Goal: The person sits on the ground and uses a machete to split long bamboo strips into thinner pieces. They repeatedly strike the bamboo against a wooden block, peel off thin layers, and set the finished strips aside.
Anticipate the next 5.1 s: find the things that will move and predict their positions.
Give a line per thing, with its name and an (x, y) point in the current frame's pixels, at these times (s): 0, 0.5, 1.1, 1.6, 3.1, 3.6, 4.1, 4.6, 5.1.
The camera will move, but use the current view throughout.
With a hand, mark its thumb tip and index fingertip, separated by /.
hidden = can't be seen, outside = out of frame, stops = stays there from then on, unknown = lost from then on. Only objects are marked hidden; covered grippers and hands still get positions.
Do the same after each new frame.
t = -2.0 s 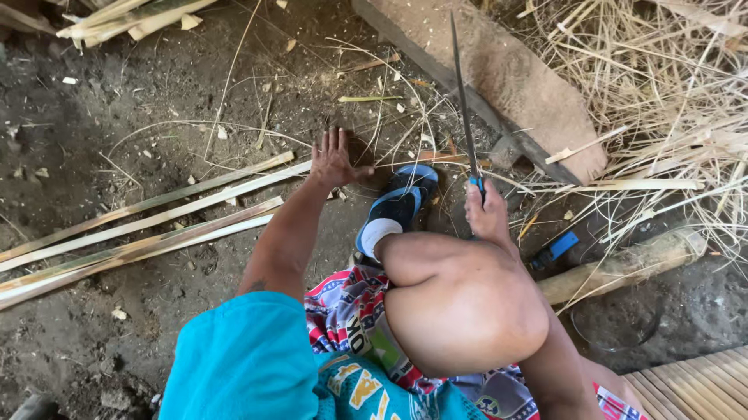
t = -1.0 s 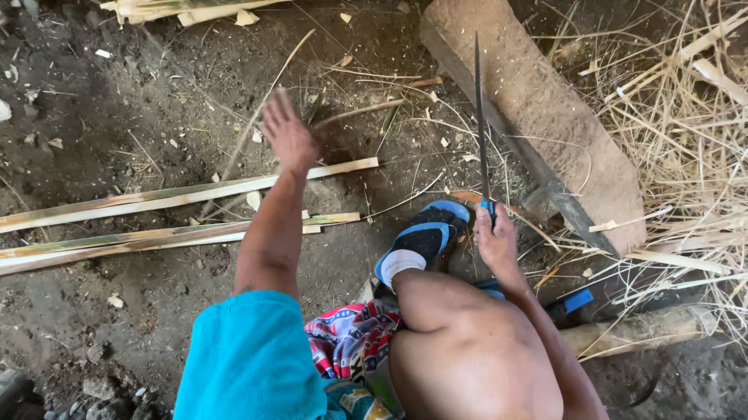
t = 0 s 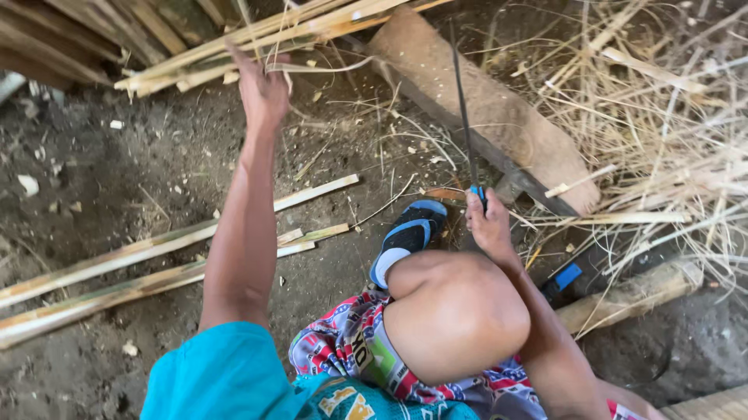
machete with blue handle: (464, 119) (688, 187) (611, 182) (582, 197) (477, 76) (429, 61) (430, 73) (452, 71) (469, 70)
left hand: (270, 73)/(235, 43) (688, 38)/(707, 5) (539, 177)/(525, 170) (516, 184)/(511, 176) (366, 93)/(362, 80) (335, 13)/outside outside (358, 22)/outside outside
right hand: (470, 196)/(470, 200) (598, 247)/(582, 247) (573, 256)/(574, 245) (566, 251)/(562, 253) (464, 150)/(467, 153) (436, 125)/(429, 138) (435, 130)/(427, 143) (444, 121)/(439, 134) (459, 116)/(450, 131)

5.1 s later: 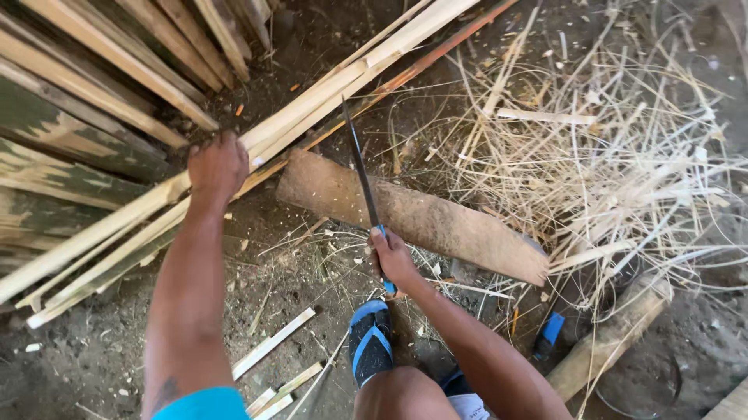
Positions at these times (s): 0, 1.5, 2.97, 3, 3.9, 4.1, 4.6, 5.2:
machete with blue handle: (366, 187) (486, 280) (421, 328) (432, 323) (506, 275) (433, 314) (452, 304) (533, 258)
long pale bamboo strip: (280, 121) (480, 313) (443, 329) (443, 327) (419, 334) (420, 335) (436, 317) (388, 337)
left hand: (240, 141)/(232, 143) (430, 323)/(431, 314) (413, 341)/(392, 329) (413, 341)/(391, 330) (395, 355)/(375, 330) (410, 335)/(387, 325) (429, 319)/(407, 303) (373, 351)/(358, 332)
right hand: (374, 232)/(373, 246) (509, 347)/(525, 341) (491, 361)/(511, 354) (495, 356)/(515, 350) (533, 334)/(548, 334) (491, 364)/(511, 351) (496, 354)/(515, 341) (560, 319)/(580, 314)

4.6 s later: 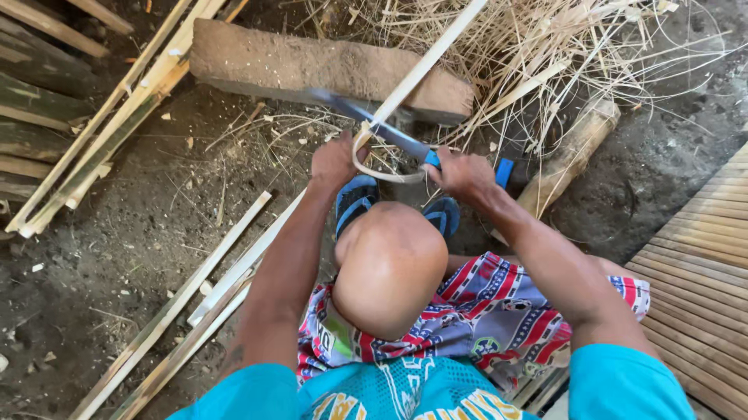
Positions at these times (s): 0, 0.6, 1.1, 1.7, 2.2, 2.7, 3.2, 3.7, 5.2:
machete with blue handle: (383, 131) (450, 68) (518, 60) (387, 127) (442, 75) (474, 55) (472, 61) (471, 70) (471, 54)
long pale bamboo strip: (365, 135) (326, 167) (321, 177) (328, 177) (328, 161) (314, 175) (336, 165) (336, 165) (317, 170)
long curled bamboo shaving: (372, 173) (372, 173) (372, 173) (372, 173) (372, 173) (372, 173) (278, 114) (340, 119) hidden
left hand: (366, 150)/(346, 144) (320, 191)/(306, 181) (294, 219)/(278, 206) (316, 198)/(301, 187) (328, 179)/(313, 174) (310, 201)/(294, 197) (305, 61)/(293, 52) (420, 40)/(433, 28) (313, 191)/(293, 185)
right hand: (427, 168)/(446, 159) (479, 121)/(500, 119) (517, 120)/(531, 128) (429, 171)/(444, 164) (467, 134)/(482, 141) (481, 126)/(498, 129) (481, 122)/(495, 131) (473, 128)/(487, 135) (482, 124)/(503, 130)

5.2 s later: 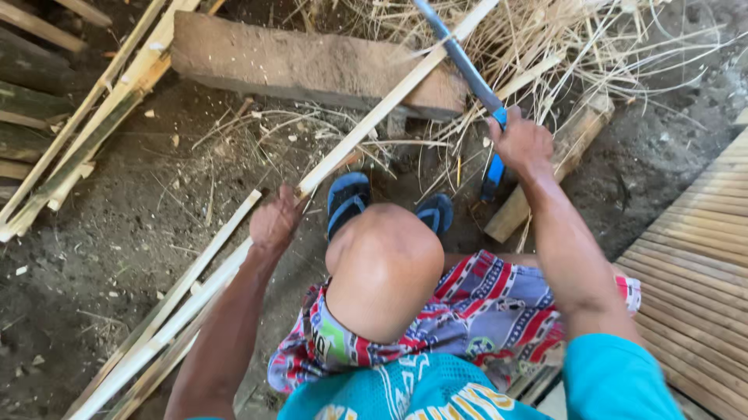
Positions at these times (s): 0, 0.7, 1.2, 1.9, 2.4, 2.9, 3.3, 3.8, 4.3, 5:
machete with blue handle: (463, 63) (462, 80) (449, 82) (423, 99) (433, 104) (432, 105) (419, 97) (435, 92) (413, 101) (440, 95)
long pale bamboo strip: (313, 181) (318, 189) (322, 177) (310, 195) (332, 195) (327, 193) (317, 201) (324, 203) (317, 200) (335, 179)
left hand: (311, 201)/(291, 196) (317, 207)/(296, 194) (331, 186)/(307, 175) (363, 161)/(347, 150) (357, 191)/(339, 176) (337, 195)/(317, 187) (323, 211)/(306, 198) (341, 203)/(322, 195) (324, 207)/(304, 197) (364, 146)/(363, 155)
right hand: (477, 131)/(497, 136) (485, 133)/(501, 139) (461, 144)/(480, 148) (453, 151)/(469, 156) (460, 158)/(475, 159) (461, 162)/(475, 164) (449, 158)/(469, 156) (463, 148)/(477, 149) (447, 151)/(464, 148) (463, 146)/(474, 154)

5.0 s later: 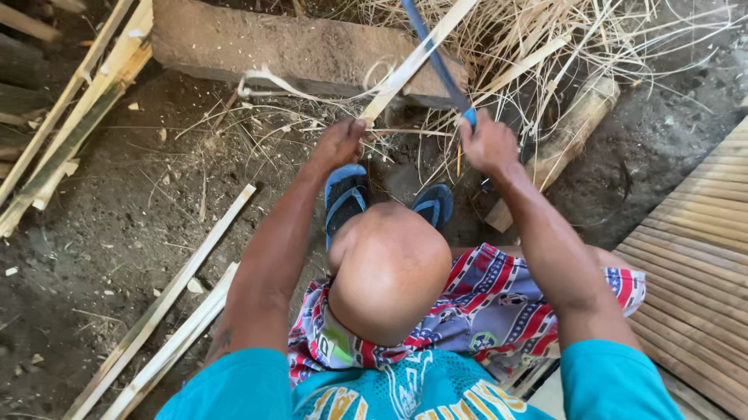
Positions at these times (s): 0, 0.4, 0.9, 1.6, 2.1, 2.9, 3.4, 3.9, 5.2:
machete with blue handle: (438, 64) (416, 73) (376, 127) (391, 97) (453, 67) (487, 51) (417, 85) (480, 58) (422, 31)
long pale bamboo strip: (327, 161) (312, 186) (327, 174) (324, 182) (332, 177) (317, 203) (313, 191) (304, 194) (297, 193)
left hand: (358, 123)/(357, 131) (311, 181)/(310, 183) (356, 156)/(351, 160) (326, 185)/(319, 196) (350, 153)/(349, 161) (316, 201)/(318, 207) (321, 182)/(318, 188) (311, 184)/(310, 195) (281, 158)/(245, 106)
right hand: (463, 120)/(475, 129) (455, 123)/(474, 118) (430, 157)/(449, 146) (436, 151)/(454, 144) (469, 119)/(485, 121) (505, 102)/(524, 106) (455, 140)/(475, 136) (492, 125)/(516, 127) (426, 106)/(427, 118)

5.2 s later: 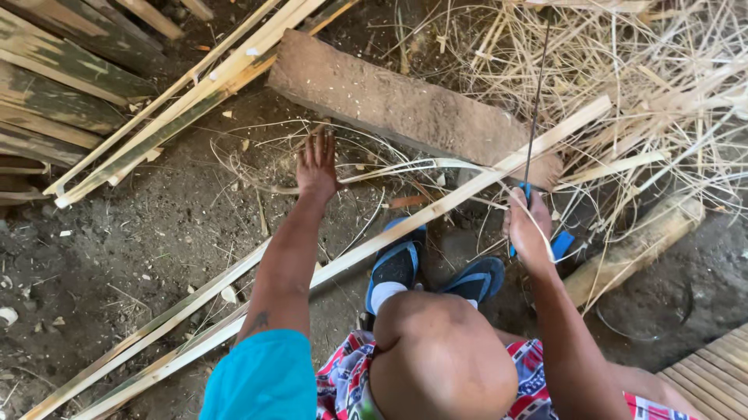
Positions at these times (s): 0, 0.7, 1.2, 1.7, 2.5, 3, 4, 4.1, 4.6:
machete with blue handle: (535, 117) (516, 106) (535, 134) (602, 146) (522, 144) (541, 159) (431, 201) (451, 174) (481, 155)
long pale bamboo strip: (351, 258) (351, 258) (351, 258) (351, 258) (351, 258) (351, 258) (379, 229) (382, 227) (374, 232)
bunch of long bamboo peelings: (392, 170) (388, 157) (376, 103) (523, 29) hidden hidden hidden hidden hidden
left hand: (347, 188)/(328, 132) (329, 151)/(334, 130) (267, 107)/(266, 116) (465, 73)/(486, 43) (450, 121)/(464, 110) unknown
right hand: (515, 190)/(511, 200) (499, 180)/(493, 190) (513, 203)/(500, 212) (539, 223)/(540, 213) (515, 211)/(518, 215) (524, 225)/(518, 233) (470, 247)/(493, 239) (474, 240)/(496, 234) (505, 222)/(525, 221)

